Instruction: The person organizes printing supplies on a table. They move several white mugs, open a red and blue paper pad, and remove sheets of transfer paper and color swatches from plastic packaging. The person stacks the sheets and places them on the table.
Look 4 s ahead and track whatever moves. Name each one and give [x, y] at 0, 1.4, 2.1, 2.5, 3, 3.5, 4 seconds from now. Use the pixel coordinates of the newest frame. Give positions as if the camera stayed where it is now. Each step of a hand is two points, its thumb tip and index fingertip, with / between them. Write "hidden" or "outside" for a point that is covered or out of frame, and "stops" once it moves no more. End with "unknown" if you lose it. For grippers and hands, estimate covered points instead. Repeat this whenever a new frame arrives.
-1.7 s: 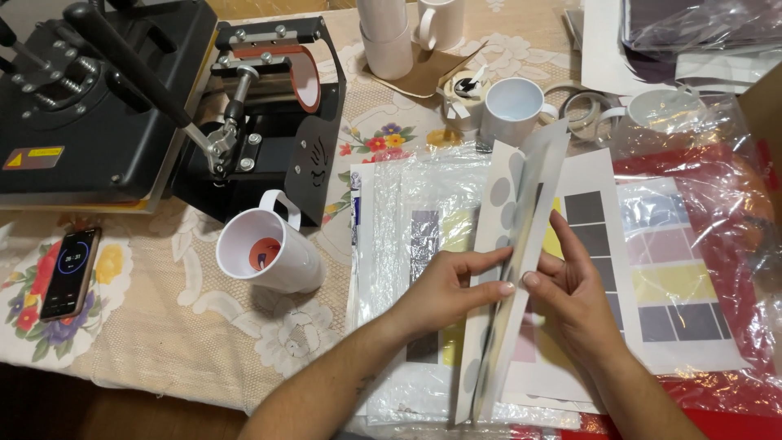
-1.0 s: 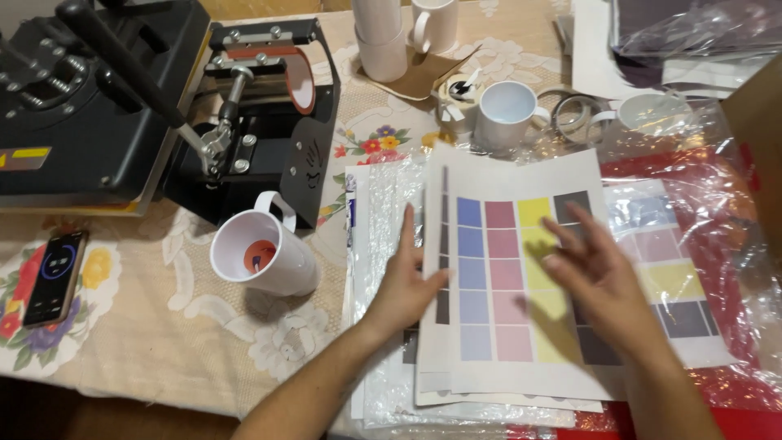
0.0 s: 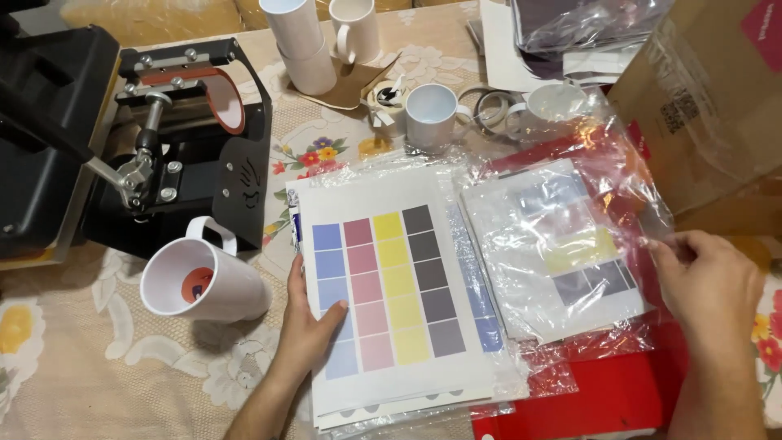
clear plastic bag: [568, 244] [469, 194] [509, 96] [507, 202] [498, 238] [560, 241] [508, 233]
bundle of white transfer sheets with black tape tabs: hidden [403, 183] [411, 186] [416, 188] [407, 208] [438, 218] [421, 219]
taped stack of cream sheets with a color swatch face: [556, 251] [405, 216] [409, 174] [407, 221] [430, 241] [469, 225] [444, 244]
left hand: [341, 304]/[295, 256] [380, 212]/[375, 187] [378, 210]/[382, 187] [363, 223]/[372, 195] [392, 230]/[404, 222] [410, 248]/[404, 217] [395, 224]/[430, 212]
right hand: [646, 245]/[664, 253] [536, 237]/[550, 216] outside/[564, 299] [567, 340]/[546, 288] [647, 411]/[625, 326] [649, 372]/[589, 257] [590, 228]/[522, 188]

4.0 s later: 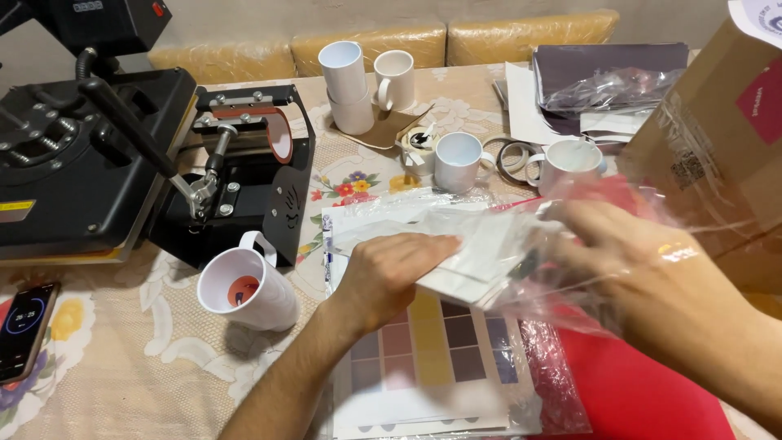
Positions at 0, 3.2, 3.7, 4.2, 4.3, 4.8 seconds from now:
clear plastic bag: [525, 257] [485, 231] [446, 209] [498, 292] [495, 295] [502, 302]
bundle of white transfer sheets with black tape tabs: [446, 251] hidden hidden [387, 267] [397, 278] [414, 281]
taped stack of cream sheets with a color swatch face: [470, 269] [463, 215] [419, 191] [503, 302] [526, 301] [526, 301]
left hand: [422, 254]/[455, 245] [438, 280]/[436, 243] [404, 241]/[393, 213] [433, 341]/[447, 313] [440, 336]/[453, 318] [548, 360]/[580, 338]

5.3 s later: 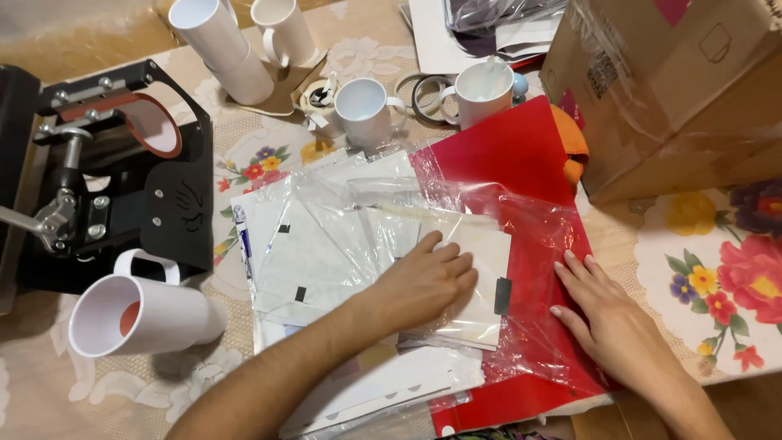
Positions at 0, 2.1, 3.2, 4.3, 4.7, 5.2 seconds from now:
clear plastic bag: [434, 275] [446, 243] [472, 244] stops
bundle of white transfer sheets with black tape tabs: [332, 263] hidden [380, 258] [385, 251] [385, 257] [374, 263]
left hand: [462, 287]/[466, 279] [328, 318]/[294, 248] [324, 297]/[308, 267] [338, 304]/[354, 260] [366, 259]/[371, 265] [353, 262]/[366, 234]

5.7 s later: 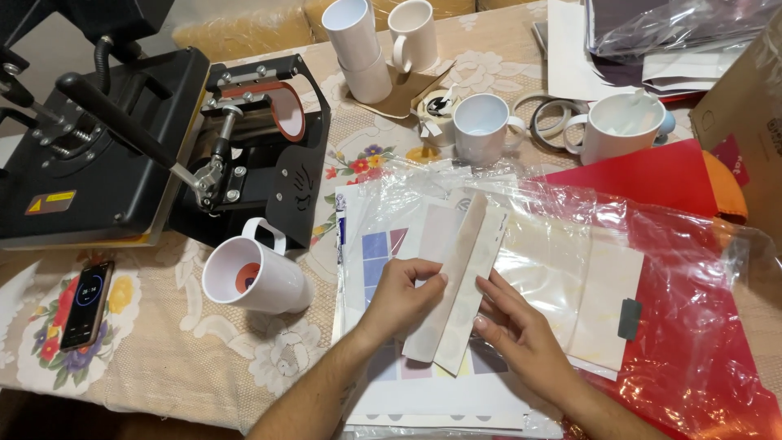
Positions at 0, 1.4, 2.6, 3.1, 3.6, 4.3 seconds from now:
bundle of white transfer sheets with black tape tabs: [458, 281] [451, 280] [466, 286] [460, 287] [465, 260] [467, 279]
left hand: [448, 276]/[453, 284] [415, 270]/[409, 214] [447, 304]/[451, 258] [420, 312]/[429, 264] [407, 302]/[402, 253] [469, 360]/[467, 278]
right hand: [477, 323]/[478, 279] [486, 312]/[466, 292] [487, 313]/[488, 270] [501, 325]/[483, 317] [513, 311]/[497, 308] [496, 311]/[493, 286]

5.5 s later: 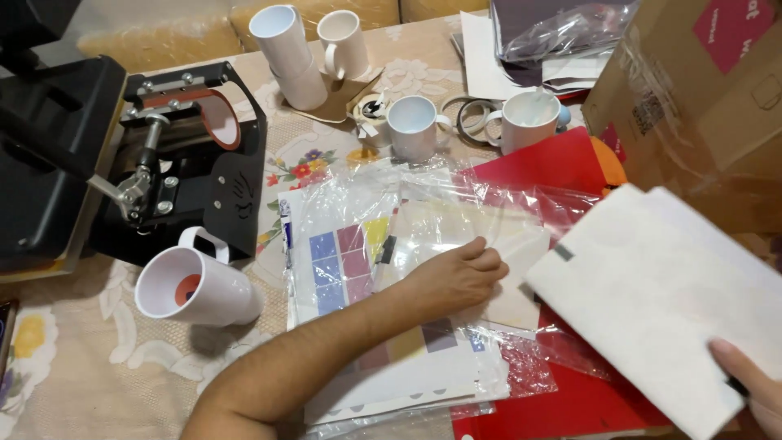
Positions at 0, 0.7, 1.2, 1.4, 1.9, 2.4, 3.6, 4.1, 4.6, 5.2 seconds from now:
clear plastic bag: [470, 257] [456, 258] [460, 270] [459, 272] [455, 272] [458, 268] [461, 272] [463, 267] [466, 268] [470, 264]
bundle of white transfer sheets with black tape tabs: [660, 306] [409, 240] [368, 251] stops
left hand: [464, 278]/[475, 281] [507, 249]/[508, 250] [480, 252]/[485, 259] [481, 264]/[480, 273] [515, 296]/[492, 287] [589, 327]/[609, 316] [591, 230]/[629, 214] [593, 220]/[618, 208] [612, 244]/[621, 230] [390, 204]/[355, 178]
right hand: [694, 327]/[734, 307] [501, 251]/[494, 234] [619, 304]/[657, 268] [625, 312]/[645, 281] [592, 278]/[629, 244] [631, 284]/[638, 250] [628, 236]/[622, 227] [658, 229]/[612, 222] [595, 264]/[580, 221] [540, 269]/[532, 248]

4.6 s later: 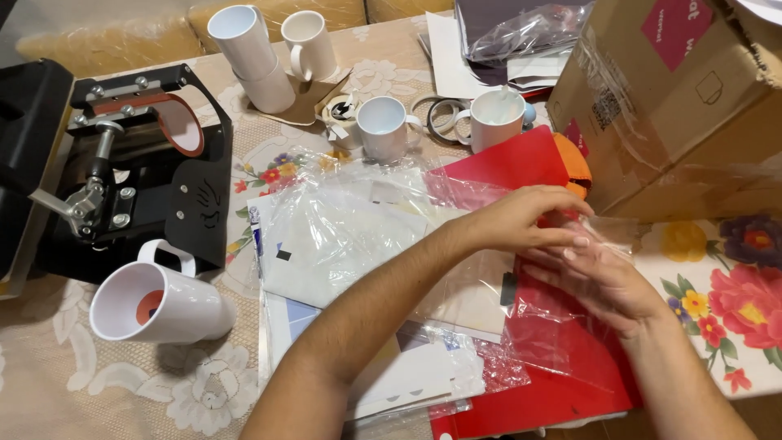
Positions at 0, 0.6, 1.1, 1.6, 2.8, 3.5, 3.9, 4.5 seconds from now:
clear plastic bag: [440, 269] [444, 265] [433, 256] [412, 256] [455, 266] [447, 277] [398, 316] [398, 316]
bundle of white transfer sheets with black tape tabs: [345, 254] [345, 254] [345, 254] hidden [350, 223] [364, 234] [362, 214] [360, 178]
taped stack of cream sheets with a color swatch face: [442, 271] [446, 269] [433, 265] [391, 254] [445, 240] [677, 14] [427, 177] [375, 237]
bunch of loose white paper cutouts: hidden hidden hidden hidden hidden [632, 197] [514, 388] [514, 388]
left hand: [577, 239]/[585, 225] [361, 208]/[325, 183] [344, 238]/[305, 214] [283, 268]/[288, 227] [271, 245]/[304, 242] [307, 283]/[283, 261] [337, 287]/[291, 247] [331, 297]/[267, 255]
right hand: [562, 260]/[547, 218] [511, 267]/[503, 246] [460, 265]/[459, 250] [493, 263]/[447, 247] [528, 251]/[513, 233] [584, 233]/[605, 205] [488, 183]/[504, 165] [545, 434]/[506, 312]

